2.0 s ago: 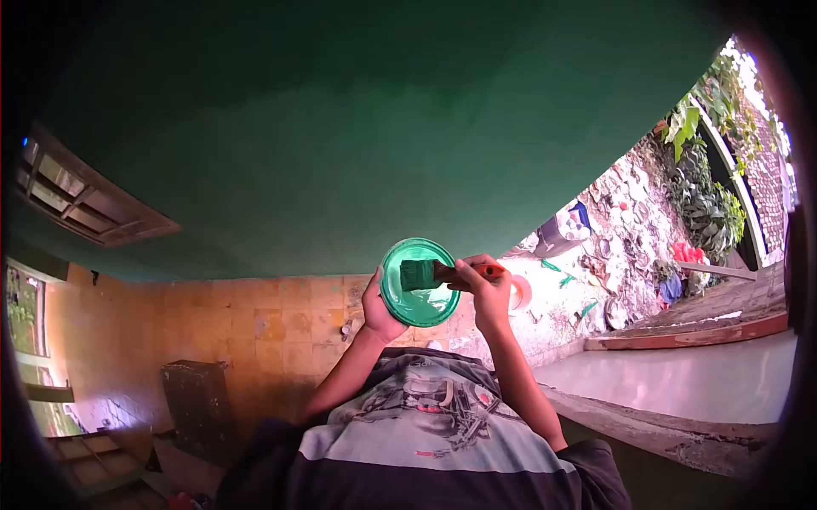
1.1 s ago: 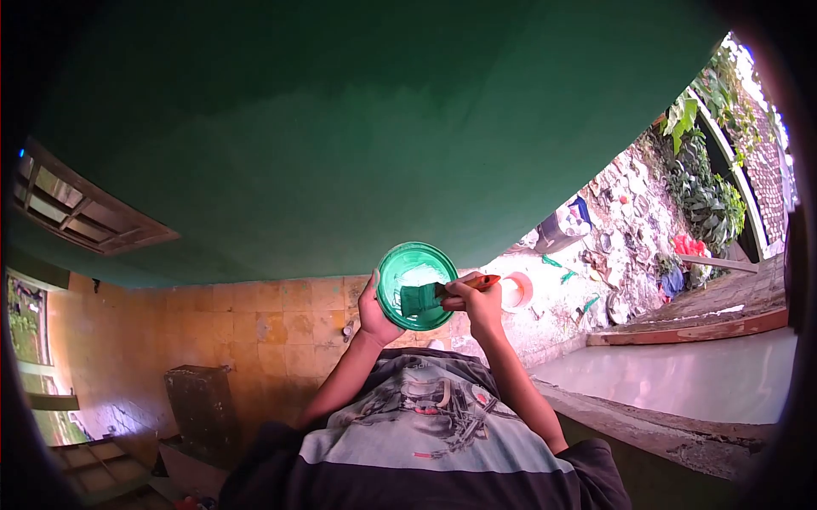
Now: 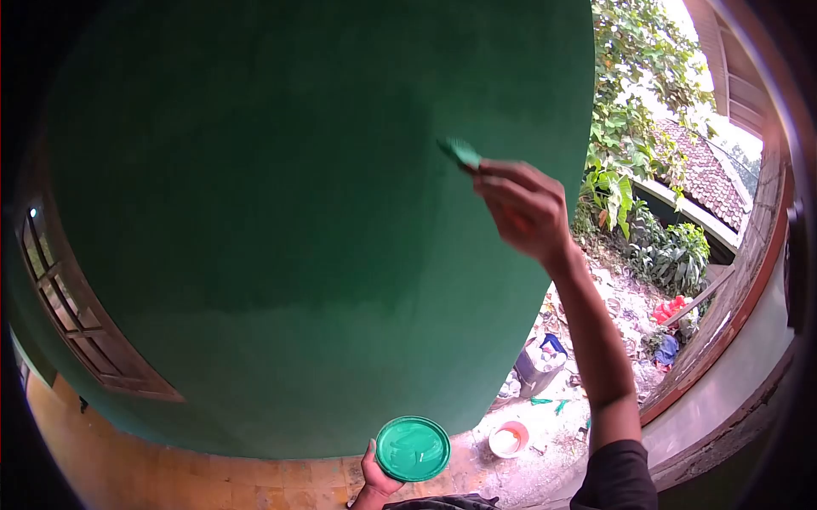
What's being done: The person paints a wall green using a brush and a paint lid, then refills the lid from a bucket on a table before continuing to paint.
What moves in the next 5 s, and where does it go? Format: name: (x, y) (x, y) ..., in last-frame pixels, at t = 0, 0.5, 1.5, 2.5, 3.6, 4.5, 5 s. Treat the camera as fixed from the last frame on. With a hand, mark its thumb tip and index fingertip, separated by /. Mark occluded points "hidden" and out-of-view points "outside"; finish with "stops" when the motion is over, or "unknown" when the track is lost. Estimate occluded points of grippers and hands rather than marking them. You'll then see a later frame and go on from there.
paintbrush with orange handle: (480, 171) (454, 240) (444, 306) (434, 301) (464, 119) (439, 105) (469, 159)
right hand: (491, 189)/(481, 182) (461, 270)/(461, 263) (453, 313)/(452, 316) (446, 323)/(438, 317) (475, 128)/(471, 131) (449, 115)/(444, 113) (483, 161)/(480, 161)

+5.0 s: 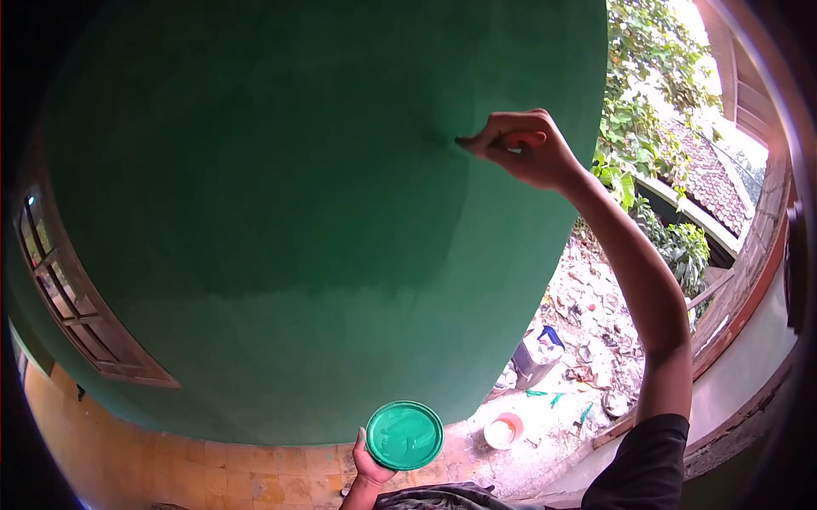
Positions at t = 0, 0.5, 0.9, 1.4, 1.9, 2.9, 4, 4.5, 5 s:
round green paint lid: (405, 436) (414, 435) (421, 435) (434, 438) (436, 436) (438, 433) hidden hidden (436, 446)
paintbrush with orange handle: (475, 143) (488, 166) (517, 97) (511, 120) (485, 208) (506, 151) (463, 150) (459, 261) (458, 291)
right hand: (489, 145)/(487, 145) (500, 174)/(501, 175) (525, 114)/(523, 113) (520, 126)/(519, 125) (494, 220)/(495, 222) (513, 152)/(516, 155) (464, 177)/(460, 166) (469, 268)/(463, 270) (466, 301)/(460, 301)

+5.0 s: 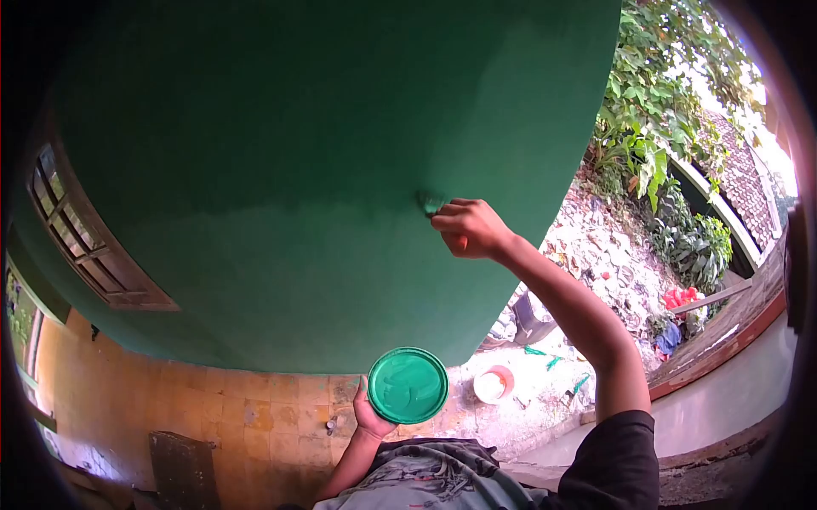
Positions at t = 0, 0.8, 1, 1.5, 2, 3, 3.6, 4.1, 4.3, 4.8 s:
round green paint lid: (407, 385) (410, 384) (411, 384) (409, 382) (403, 385) (393, 386) (385, 387) (375, 387) (378, 377) (393, 368)
paintbrush with orange handle: (442, 218) (451, 201) (484, 110) (446, 185) (439, 219) (440, 349) (409, 372) (487, 244) (491, 174) (479, 208)
right hand: (450, 230)/(443, 228) (451, 197)/(458, 201) (475, 110)/(483, 123) (445, 180)/(453, 190) (448, 241)/(441, 234) (435, 348)/(438, 346) (415, 365)/(416, 364) (485, 252)/(485, 236) (491, 200)/(477, 184) (488, 226)/(475, 221)

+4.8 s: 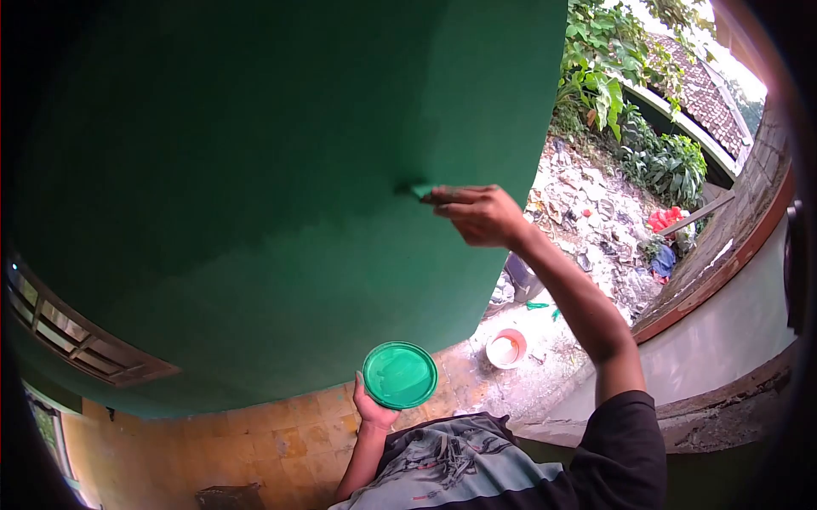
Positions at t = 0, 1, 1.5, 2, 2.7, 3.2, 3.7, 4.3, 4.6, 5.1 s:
round green paint lid: (400, 375) (408, 377) (402, 377) (409, 372) (410, 369) (411, 368) (412, 368) (418, 367) (420, 366) (426, 366)
paintbrush with orange handle: (443, 196) (407, 234) (411, 178) (434, 132) (475, 51) (460, 48) (448, 159) (428, 162) outside (420, 90)
left hand: (356, 370)/(385, 356) (361, 373)/(393, 359) (356, 374)/(388, 358) (362, 368)/(395, 353) (364, 365)/(395, 350) (364, 364)/(397, 348) (366, 367)/(397, 351) (371, 370)/(402, 351) (372, 368)/(402, 349) unknown
right hand: (457, 213)/(441, 212) (424, 253)/(416, 252) (430, 198)/(424, 196) (454, 154)/(445, 154) (490, 64)/(489, 69) (480, 60)/(466, 59) (465, 172)/(460, 175) (451, 176)/(447, 176) (428, 18)/(416, 13) (441, 94)/(418, 96)

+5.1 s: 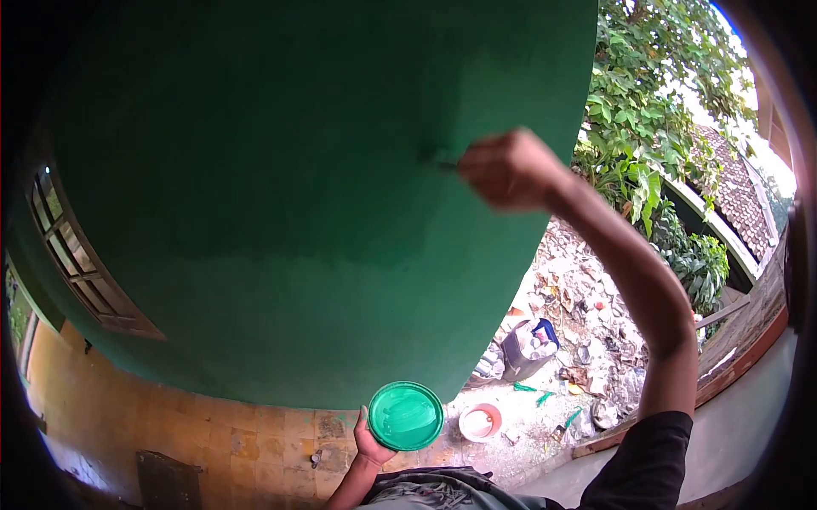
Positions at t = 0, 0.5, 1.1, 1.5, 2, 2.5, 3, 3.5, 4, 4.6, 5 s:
round green paint lid: (401, 416) (407, 417) (401, 420) (395, 425) (391, 426) (383, 422) (381, 413) (376, 412) (379, 406) stops
paintbrush with orange handle: (460, 166) (419, 218) (389, 213) (327, 71) (379, 290) (451, 181) (427, 360) (400, 390) (411, 381) (408, 398) (410, 402)
right hand: (477, 174)/(456, 172) (440, 221)/(422, 220) (407, 209)/(395, 212) (341, 89)/(321, 89) (393, 294)/(384, 296) (459, 200)/(453, 202) (429, 352)/(431, 346) (404, 393)/(405, 387) (412, 384)/(417, 378) (414, 392)/(419, 390) (410, 394)/(416, 396)

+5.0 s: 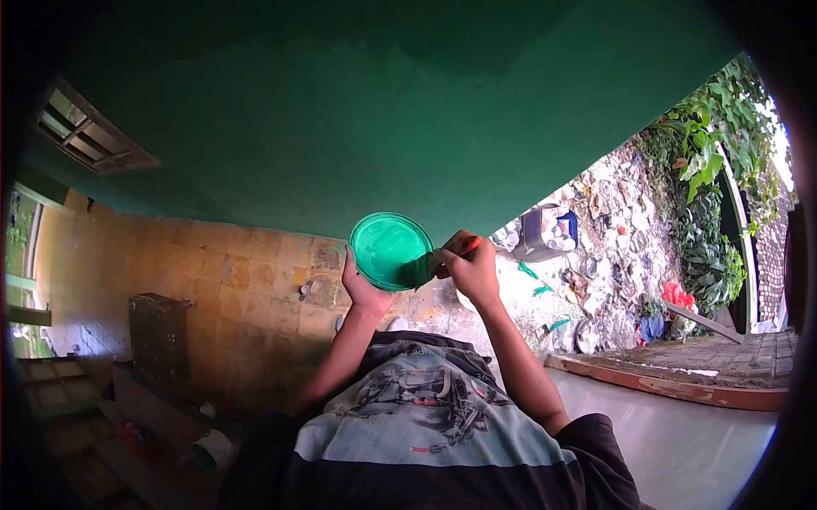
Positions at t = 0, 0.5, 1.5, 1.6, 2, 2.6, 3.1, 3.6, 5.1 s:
round green paint lid: (392, 251) (391, 252) (396, 254) (395, 256) (403, 252) (403, 252) (403, 252) (406, 262) (420, 259)
paintbrush with orange handle: (437, 261) (430, 260) (423, 263) (423, 265) (453, 253) (650, 85) (637, 50) (592, 67) hidden
right hand: (440, 252)/(446, 256) (436, 247)/(440, 251) (425, 273)/(428, 266) (423, 273)/(426, 267) (465, 243)/(468, 247) (648, 106)/(653, 92) (632, 88)/(632, 72) (596, 90)/(590, 83) outside

